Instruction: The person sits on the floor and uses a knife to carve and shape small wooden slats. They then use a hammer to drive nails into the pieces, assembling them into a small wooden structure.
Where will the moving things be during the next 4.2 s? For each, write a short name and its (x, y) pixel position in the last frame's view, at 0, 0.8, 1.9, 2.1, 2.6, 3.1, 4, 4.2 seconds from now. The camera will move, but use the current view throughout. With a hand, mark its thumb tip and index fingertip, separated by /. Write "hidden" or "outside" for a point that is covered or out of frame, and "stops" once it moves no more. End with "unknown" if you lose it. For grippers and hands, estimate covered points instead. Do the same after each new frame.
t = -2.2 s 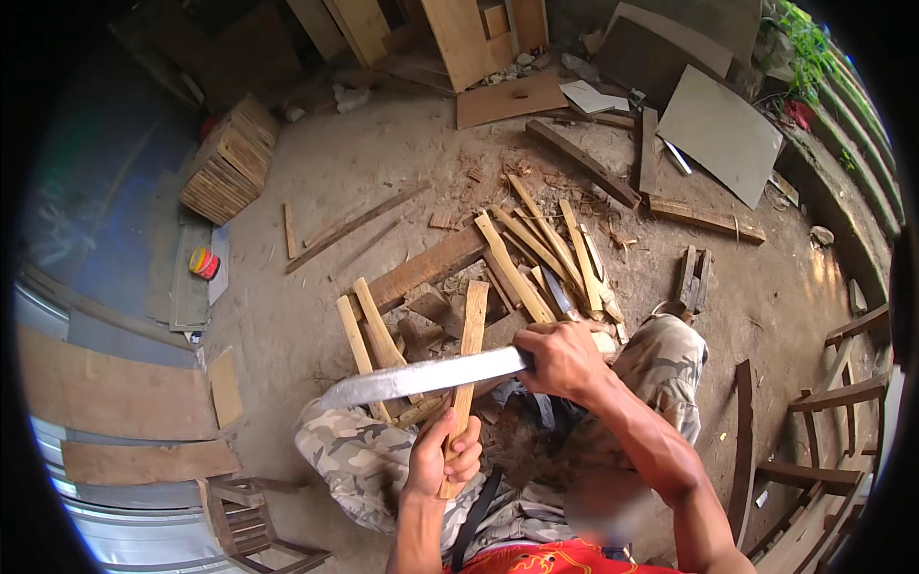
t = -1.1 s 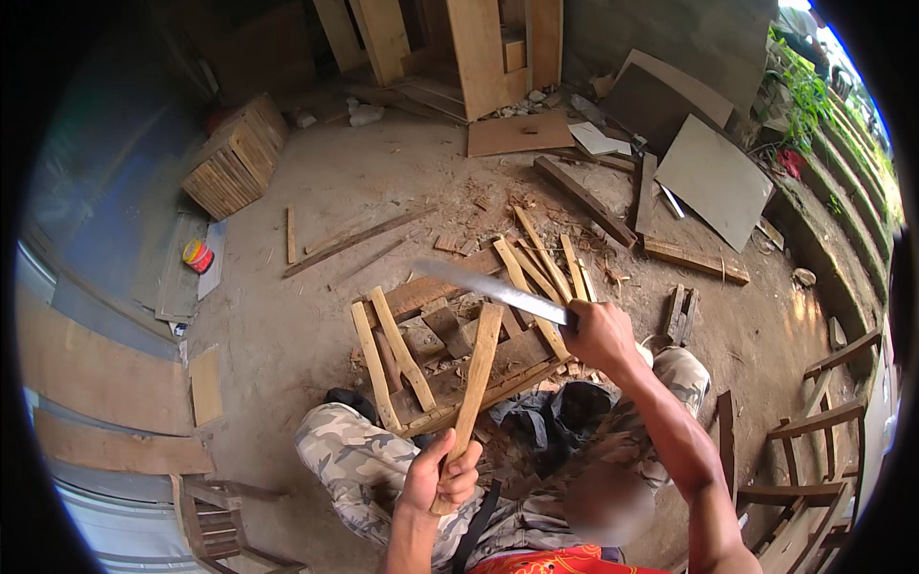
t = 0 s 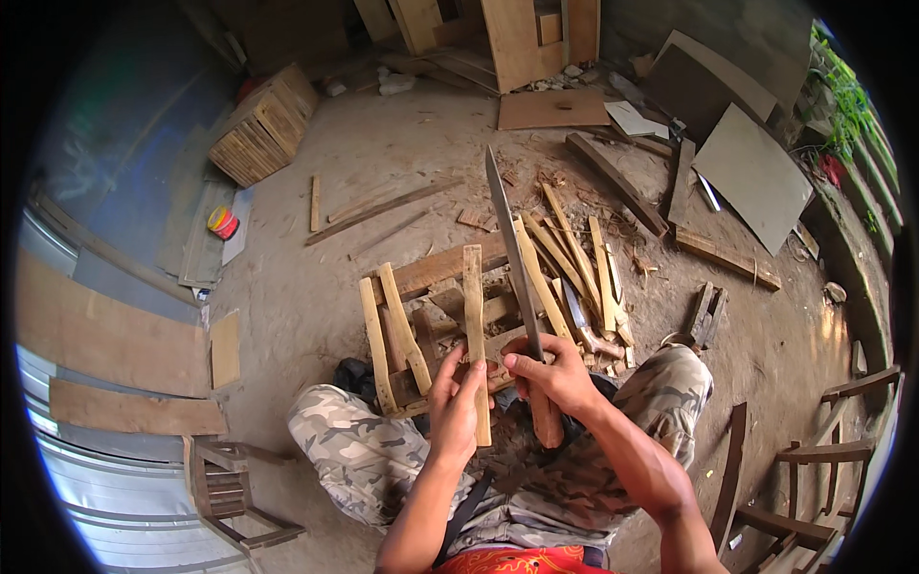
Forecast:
long machete with wooden handle: (526, 298) (619, 273) (629, 286) (627, 285) (610, 299) (590, 298) stops
pale carved wooden slat: (477, 344) (526, 288) stops
left hand: (478, 362)/(474, 342) (523, 291)/(507, 282) (536, 287)/(534, 283) (541, 288)/(538, 289) (545, 287)/(540, 287) (407, 302)/(378, 277) (396, 285)/(365, 263) (391, 283)/(373, 263)
right hand: (506, 356)/(506, 356) (592, 302)/(588, 307) (603, 319)/(602, 325) (602, 321)/(603, 327) (592, 328)/(593, 335) (578, 333)/(582, 337) stops

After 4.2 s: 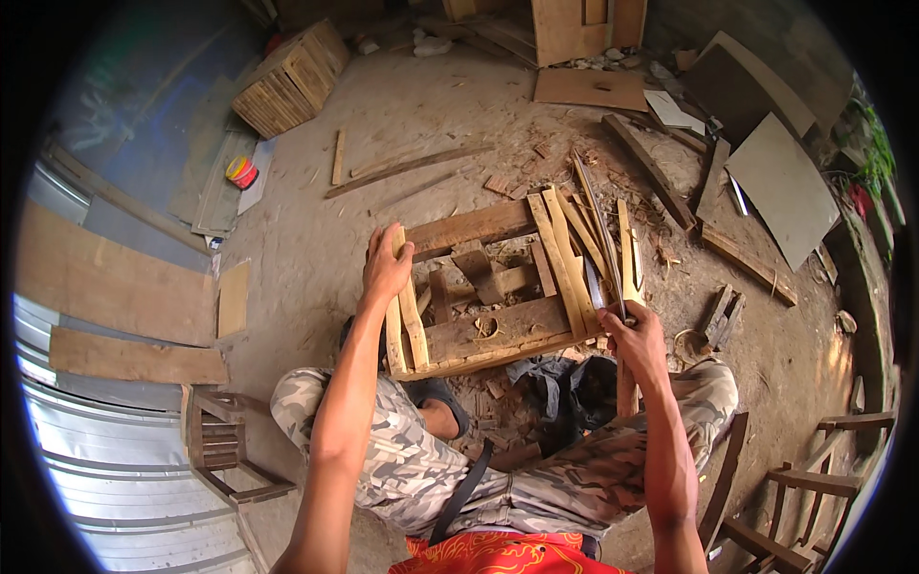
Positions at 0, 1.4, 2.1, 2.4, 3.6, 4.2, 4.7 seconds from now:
long machete with wooden handle: (616, 286) (606, 287) (607, 286) (617, 282) (619, 276) (580, 271) (550, 282)
pale carved wooden slat: (559, 265) (558, 262) (554, 259) (544, 262) (542, 271) (457, 360) (423, 334)
left hand: (410, 244)/(393, 222) (556, 246)/(555, 249) (550, 244)/(547, 244) (543, 243)/(543, 242) (544, 253)/(538, 233) (426, 312)/(495, 331) (374, 311)/(454, 324)
right hand: (601, 314)/(608, 318) (581, 323)/(605, 321) (581, 322)/(605, 321) (597, 313)/(609, 320) (605, 306)/(612, 304) (548, 313)/(555, 316) (526, 326)/(529, 330)

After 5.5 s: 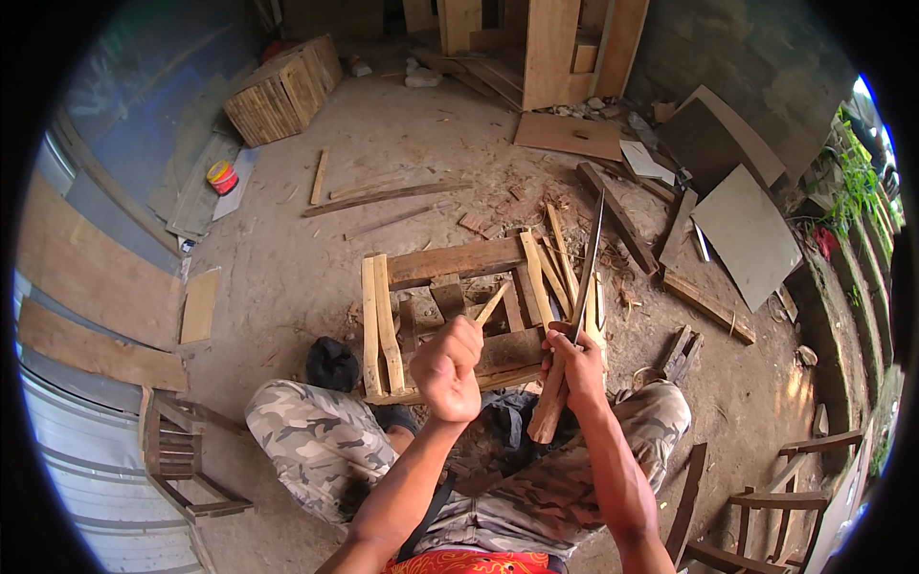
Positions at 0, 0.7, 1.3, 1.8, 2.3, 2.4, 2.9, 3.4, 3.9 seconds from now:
long machete with wooden handle: (579, 316) (567, 324) (571, 323) (576, 321) (570, 317) (569, 318) (562, 312) (538, 317) (562, 312)
pale carved wooden slat: (471, 330) (528, 396) (531, 385) (529, 387) (518, 389) (517, 389) (488, 368) (479, 384) (474, 399)
left hand: (442, 358)/(458, 375) (537, 478)/(533, 468) (514, 434)/(506, 400) (514, 416)/(522, 401) (499, 402)/(522, 407) (495, 402)/(520, 410) (474, 385)/(500, 386) (460, 386)/(485, 379) (442, 397)/(483, 397)
right hand: (551, 333)/(549, 328) (541, 348)/(541, 343) (549, 348)/(544, 339) (550, 351)/(546, 342) (539, 358)/(538, 346) (537, 359)/(537, 347) (531, 359)/(529, 348) (519, 362)/(519, 359) (527, 353)/(531, 348)

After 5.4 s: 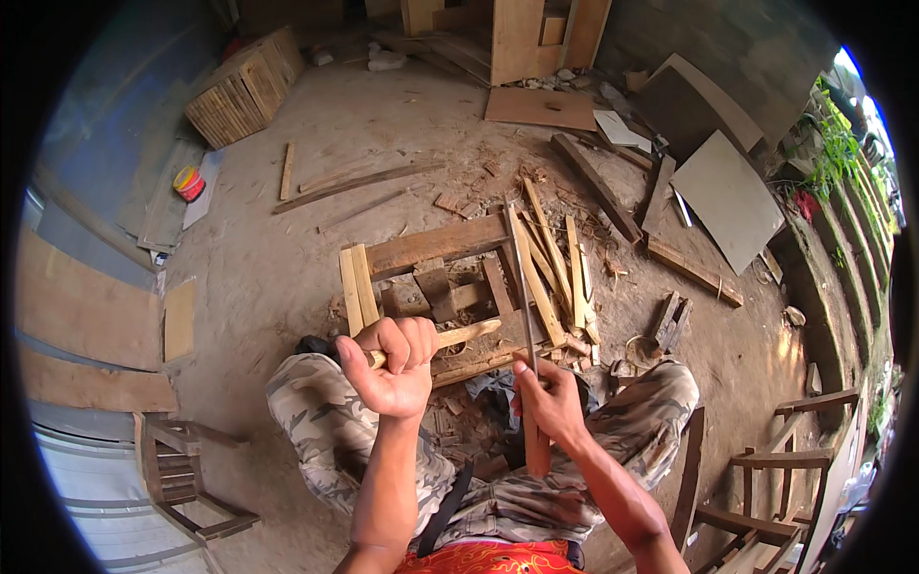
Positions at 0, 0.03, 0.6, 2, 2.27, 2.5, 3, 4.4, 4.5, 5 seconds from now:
long machete with wooden handle: (528, 337) (525, 339) (498, 349) (496, 368) (524, 322) (500, 370) (551, 308) (499, 365) (496, 368) (490, 360)
pale carved wooden slat: (424, 344) (427, 343) (440, 346) (460, 351) (459, 345) (469, 346) (475, 337) (469, 311) (463, 308) (454, 315)
left hand: (329, 341)/(390, 371) (337, 337)/(393, 370) (364, 341)/(387, 377) (414, 354)/(421, 387) (412, 347)/(416, 381) (429, 340)/(431, 376) (434, 322)/(436, 363) (443, 262)/(440, 314) (441, 263)/(438, 316) (408, 267)/(413, 318)
right hand: (515, 365)/(512, 363) (512, 371)/(509, 368) (500, 388)/(496, 382) (506, 400)/(505, 400) (513, 391)/(507, 387) (505, 401)/(505, 402) (520, 391)/(518, 397) (507, 376)/(506, 381) (494, 385)/(501, 398) (490, 378)/(495, 387)

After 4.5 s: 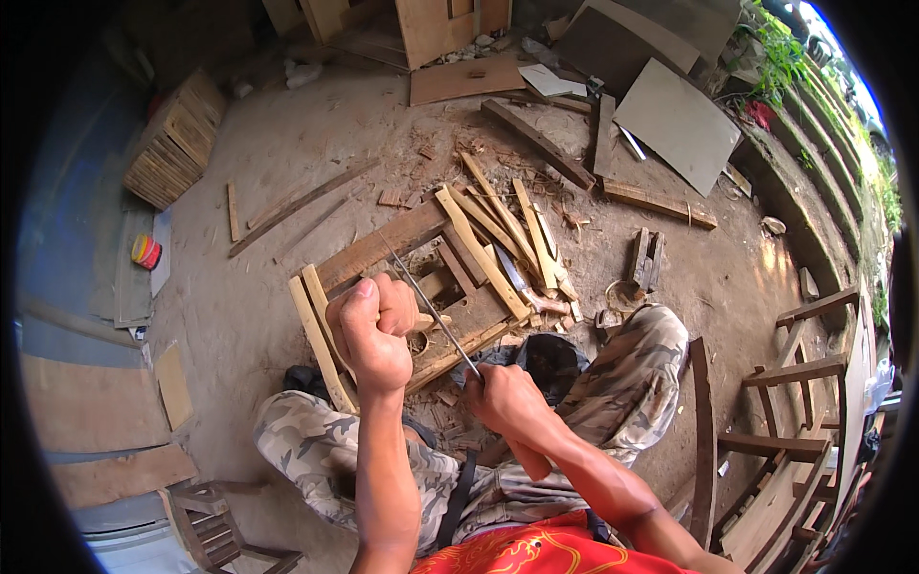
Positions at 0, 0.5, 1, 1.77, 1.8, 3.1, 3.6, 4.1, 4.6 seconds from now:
long machete with wooden handle: (465, 357) (456, 351) (462, 301) (465, 361) (470, 355) (462, 306) (476, 365) (482, 377) (458, 321)
pale carved wooden slat: (395, 317) (390, 325) (387, 331) (385, 351) (387, 350) (391, 338) (392, 327) (382, 335) (376, 352)
left hand: (357, 279)/(375, 330) (328, 292)/(352, 339) (326, 309)/(350, 353) (325, 345)/(348, 381) (324, 345)/(347, 380) (330, 328)/(352, 366) (351, 294)/(367, 341) (325, 306)/(348, 349) (312, 354)/(340, 386)
right hand: (467, 375)/(479, 386) (460, 370)/(470, 376) (469, 371)/(468, 371) (469, 382)/(472, 386) (471, 381)/(474, 385) (469, 369)/(470, 367) (479, 385)/(491, 398) (479, 403)/(492, 390) (477, 409)/(478, 346)

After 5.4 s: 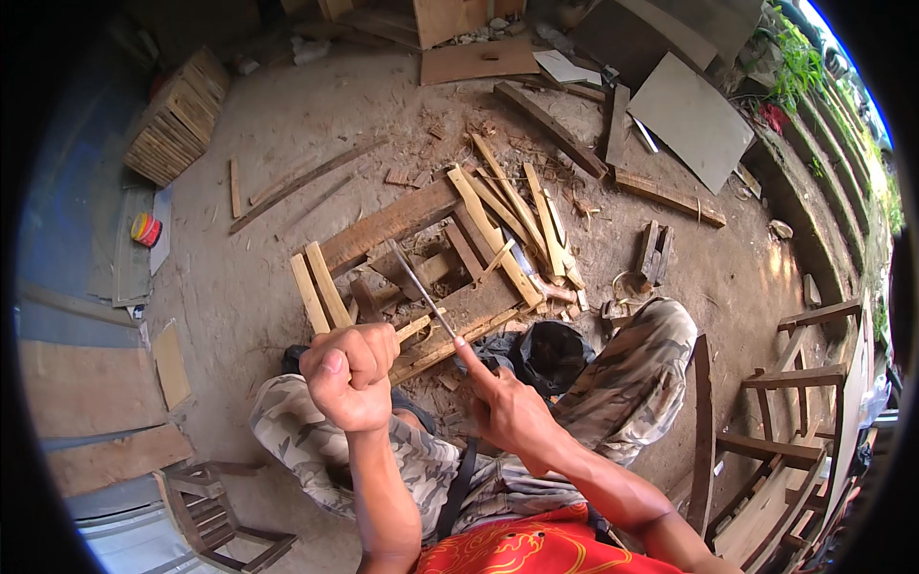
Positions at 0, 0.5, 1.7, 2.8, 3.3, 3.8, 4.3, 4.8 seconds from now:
long machete with wooden handle: (462, 349) (471, 341) (456, 337) (465, 351) (451, 349) (447, 344) (432, 344) (443, 327)
pale carved wooden slat: (386, 343) (387, 317) (372, 318) (373, 327) (380, 358) (372, 356) (376, 345) (357, 324)
left hand: (331, 353)/(353, 383) (348, 292)/(361, 337) (300, 286)/(328, 330) (304, 308)/(332, 348) (322, 386)/(341, 405) (306, 393)/(330, 411) (313, 365)/(333, 393) (282, 309)/(311, 346)
right hand: (483, 395)/(464, 329) (488, 394)/(470, 325) (465, 390)/(468, 321) (483, 398)/(468, 336) (464, 397)/(462, 329) (461, 409)/(453, 342) (463, 398)/(454, 330) (457, 394)/(451, 323)

